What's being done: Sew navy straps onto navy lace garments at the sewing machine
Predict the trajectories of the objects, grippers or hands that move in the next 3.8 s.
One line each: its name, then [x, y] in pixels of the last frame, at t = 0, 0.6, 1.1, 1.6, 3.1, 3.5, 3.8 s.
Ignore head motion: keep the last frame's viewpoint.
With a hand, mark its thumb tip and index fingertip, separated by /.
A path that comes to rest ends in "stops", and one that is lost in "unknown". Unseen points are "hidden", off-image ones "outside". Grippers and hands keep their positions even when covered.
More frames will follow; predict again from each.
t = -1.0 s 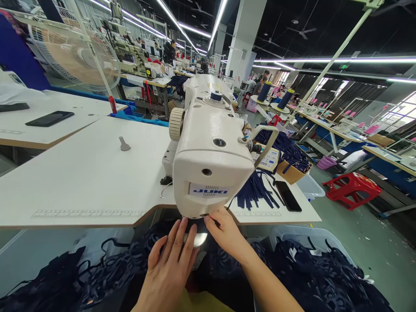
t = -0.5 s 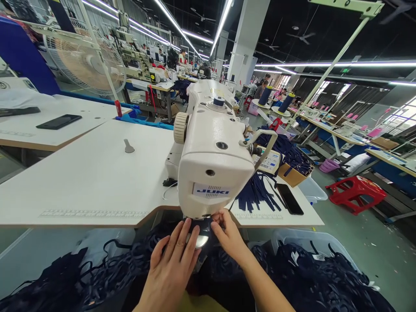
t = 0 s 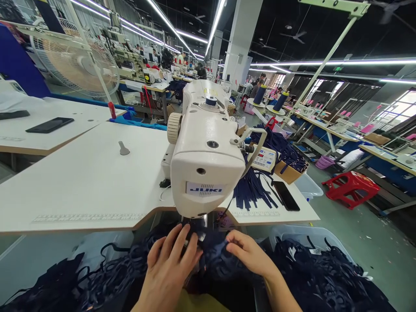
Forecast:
navy lace garment: [213, 253] [196, 263] [208, 271] [206, 264] [209, 249] [198, 254] [199, 256]
navy strap: hidden hidden hidden hidden [250, 200] [230, 215] [228, 199]
left hand: [196, 251]/[197, 237] [160, 258]/[175, 239] [182, 256]/[202, 235] [179, 248]/[198, 228] [175, 259]/[197, 247] [210, 279]/[201, 231] [185, 255]/[202, 241]
right hand: [227, 247]/[229, 250] [194, 225]/[196, 233] [208, 218]/[207, 217] [208, 213]/[206, 212] [250, 201]/[250, 206] [228, 209]/[219, 216] [217, 208]/[212, 202]

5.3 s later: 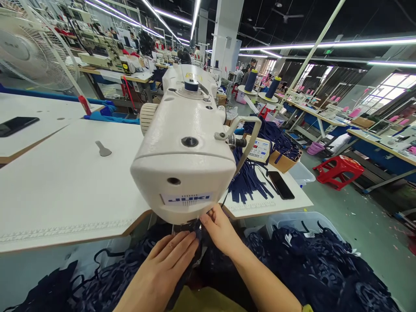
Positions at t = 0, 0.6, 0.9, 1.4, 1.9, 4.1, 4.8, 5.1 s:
navy lace garment: [195, 260] [208, 257] [208, 257] [209, 258] [207, 261] hidden [190, 276] [199, 292]
navy strap: [207, 217] [198, 223] [197, 224] [199, 222] [198, 223] [217, 193] [210, 239] [199, 256]
left hand: [177, 260]/[199, 244] [193, 250]/[200, 231] [196, 248]/[201, 230] [197, 245]/[197, 229] [196, 249]/[195, 231] unknown
right hand: [201, 213]/[200, 211] [193, 206]/[189, 206] [193, 206]/[187, 205] [192, 205]/[185, 203] [192, 205]/[185, 201] [209, 195]/[204, 197] [226, 235]/[224, 237] [202, 265]/[199, 265]

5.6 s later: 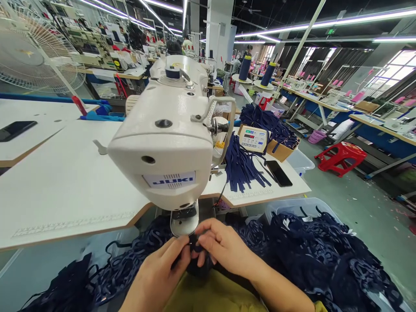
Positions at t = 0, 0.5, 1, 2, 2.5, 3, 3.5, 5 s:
navy lace garment: [198, 264] [201, 274] [204, 269] [183, 260] [184, 264] [184, 264] [195, 250] [197, 243]
navy strap: [194, 241] [197, 246] [199, 248] [210, 228] [213, 237] [208, 232] [197, 212] [199, 206]
left hand: [185, 249]/[191, 244] [190, 257]/[195, 262] [191, 259]/[193, 259] [196, 249]/[193, 246] [192, 257]/[196, 246] [196, 255]/[197, 254] [180, 254]/[191, 239] [185, 247]/[192, 227]
right hand: [198, 242]/[192, 242] [201, 245]/[198, 246] [204, 237]/[195, 237] [199, 244]/[197, 244] [205, 249]/[200, 251] [198, 247]/[199, 247] [191, 222]/[191, 223] [192, 212]/[193, 205]

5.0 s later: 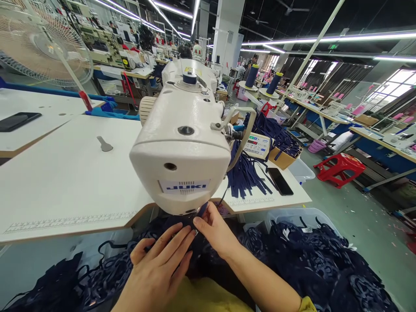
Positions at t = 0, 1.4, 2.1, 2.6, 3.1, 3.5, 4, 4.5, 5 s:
navy lace garment: [198, 250] [210, 248] [208, 246] [192, 242] [213, 267] [213, 261] [206, 247] [195, 258] [193, 257]
navy strap: [202, 211] [195, 216] [195, 216] hidden hidden hidden hidden hidden hidden
left hand: [186, 254]/[195, 232] [190, 235]/[192, 219] [188, 238]/[189, 220] [186, 242]/[193, 221] [167, 270]/[175, 273] [189, 268]/[194, 246] [205, 260]/[201, 257] [203, 269]/[197, 239] [172, 247]/[190, 230]
right hand: [195, 217]/[196, 209] [192, 196]/[187, 188] [196, 196]/[195, 192] [186, 222]/[184, 220] [223, 237]/[219, 243] [222, 229]/[219, 246] [209, 223]/[211, 235] [195, 259]/[192, 260] [195, 226]/[186, 220]

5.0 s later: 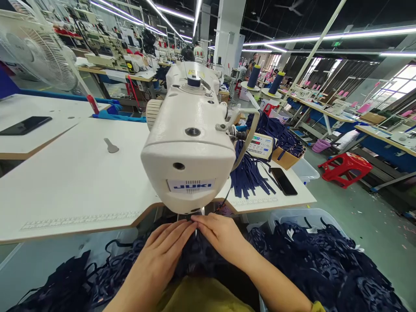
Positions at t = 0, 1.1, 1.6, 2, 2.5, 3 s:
navy lace garment: [198, 256] [206, 246] [207, 244] [205, 247] [208, 247] [206, 252]
left hand: [177, 245]/[194, 229] [173, 237]/[193, 220] [175, 236]/[194, 218] [175, 237]/[190, 221] [193, 239]/[197, 220] [182, 249]/[200, 228]
right hand: [199, 225]/[191, 219] [205, 206]/[205, 206] [205, 206]/[204, 203] [204, 207]/[203, 207] [205, 205]/[206, 206] [204, 212]/[206, 212]

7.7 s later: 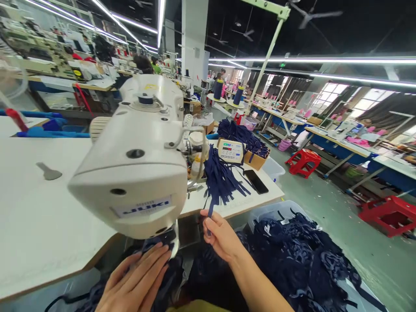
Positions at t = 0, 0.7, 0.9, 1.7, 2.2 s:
navy lace garment: [168, 273] [161, 283] [163, 283] [156, 286] [161, 286]
navy strap: [211, 211] [193, 214] stops
left hand: [158, 280]/[170, 257] [158, 279]/[166, 258] [156, 280]/[167, 256] [151, 274]/[162, 255] [158, 279]/[170, 254]
right hand: [205, 221]/[200, 218] [172, 239]/[174, 235] stops

